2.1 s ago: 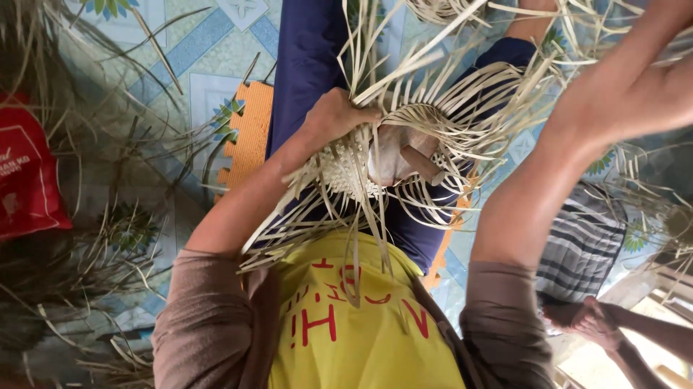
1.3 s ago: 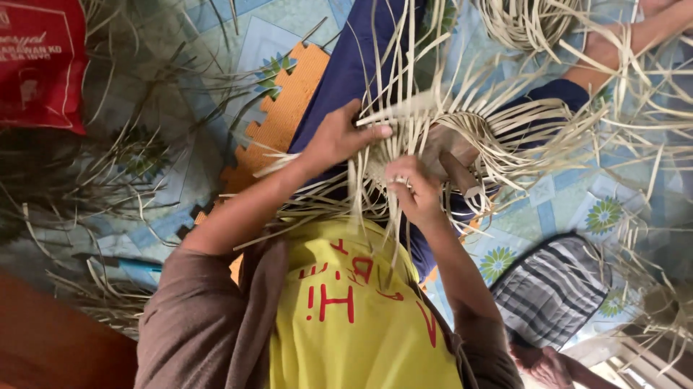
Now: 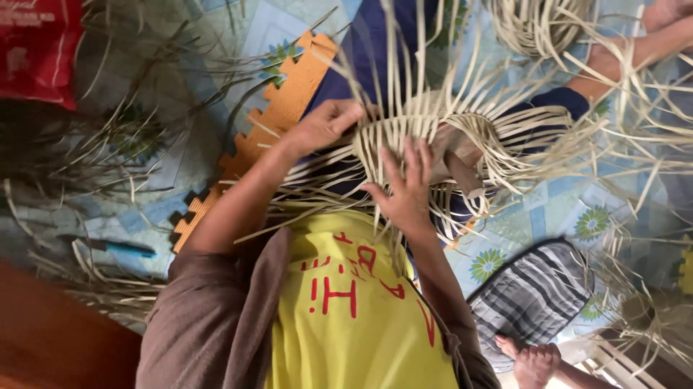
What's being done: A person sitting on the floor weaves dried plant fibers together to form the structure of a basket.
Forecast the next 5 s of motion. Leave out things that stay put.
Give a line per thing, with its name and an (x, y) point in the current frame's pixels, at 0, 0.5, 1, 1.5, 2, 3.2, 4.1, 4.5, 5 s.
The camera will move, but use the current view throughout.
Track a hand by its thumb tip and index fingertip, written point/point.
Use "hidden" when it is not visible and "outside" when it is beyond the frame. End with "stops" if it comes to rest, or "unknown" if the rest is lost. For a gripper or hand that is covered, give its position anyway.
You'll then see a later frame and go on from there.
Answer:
partly woven fiber basket on a wooden mold: (420, 149) (417, 146) (418, 152) (412, 157) (419, 161) (415, 157) (405, 144) (404, 151) (405, 152)
left hand: (364, 110)/(365, 127) (350, 131)/(352, 122) (396, 125)/(357, 135) (391, 117)/(377, 117) (389, 147)/(372, 158) (374, 139)/(364, 148) (402, 121)/(367, 122) (419, 131)/(388, 118) (417, 125)/(393, 118)
right hand: (360, 183)/(380, 147) (367, 180)/(393, 147) (378, 179)/(407, 150) (437, 183)/(464, 174) (442, 176)/(449, 169) (435, 181)/(444, 174) (356, 185)/(385, 159) (396, 186)/(430, 151) (400, 138)/(412, 135)

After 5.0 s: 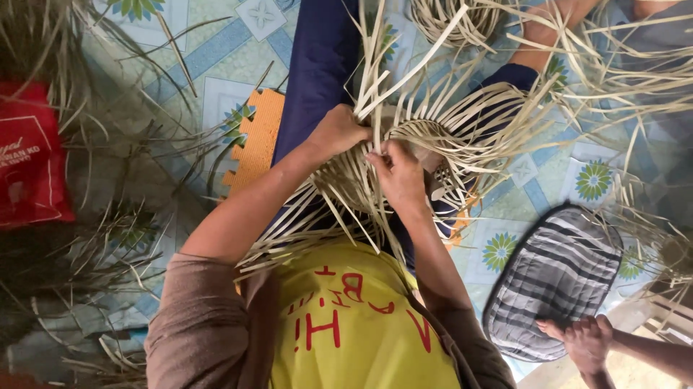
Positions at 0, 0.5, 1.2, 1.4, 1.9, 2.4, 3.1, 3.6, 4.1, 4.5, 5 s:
left hand: (382, 137)/(360, 138) (388, 132)/(363, 119) (390, 115)/(372, 112) (384, 126)/(365, 126) (382, 135)/(361, 125) unknown
right hand: (369, 155)/(380, 149) (298, 184)/(303, 186) (381, 151)/(384, 150) (382, 159)/(372, 163) (301, 175)/(306, 183) (298, 196)/(289, 192) (301, 185)/(301, 185) (319, 156)/(330, 152) (317, 152)/(330, 149) (321, 151)/(331, 147) (388, 172)/(379, 128)

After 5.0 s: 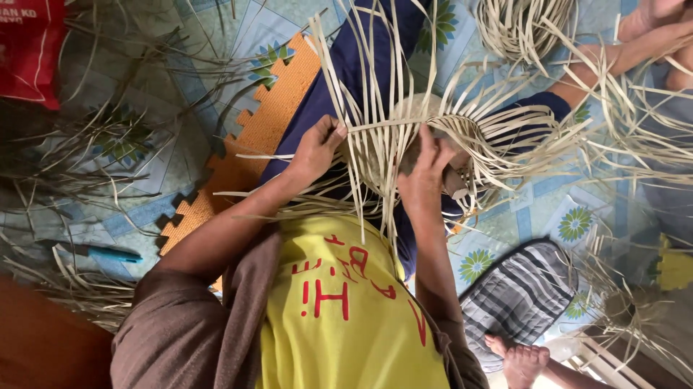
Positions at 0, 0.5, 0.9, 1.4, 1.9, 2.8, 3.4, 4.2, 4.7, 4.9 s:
partly woven fiber basket on a wooden mold: (412, 146) (404, 153) (410, 151) (407, 150) (406, 149) (408, 151) (408, 153) (405, 148) (390, 154) (391, 145)
left hand: (346, 129)/(344, 138) (345, 131)/(342, 137) (351, 129)/(348, 135) (347, 132)/(354, 131) (347, 130)/(349, 139) (357, 129)/(354, 140) (354, 131)/(354, 143) (362, 126)/(353, 134) (351, 119)/(341, 135) (350, 116)/(339, 133)
right hand: (408, 168)/(419, 122) (385, 119)/(389, 91) (354, 134)/(352, 130) (354, 145)/(349, 143) (358, 120)/(361, 112) (365, 121)/(359, 124) (361, 144)/(363, 141) (358, 115)/(372, 105) (364, 132)/(352, 123) (361, 127)/(347, 123)

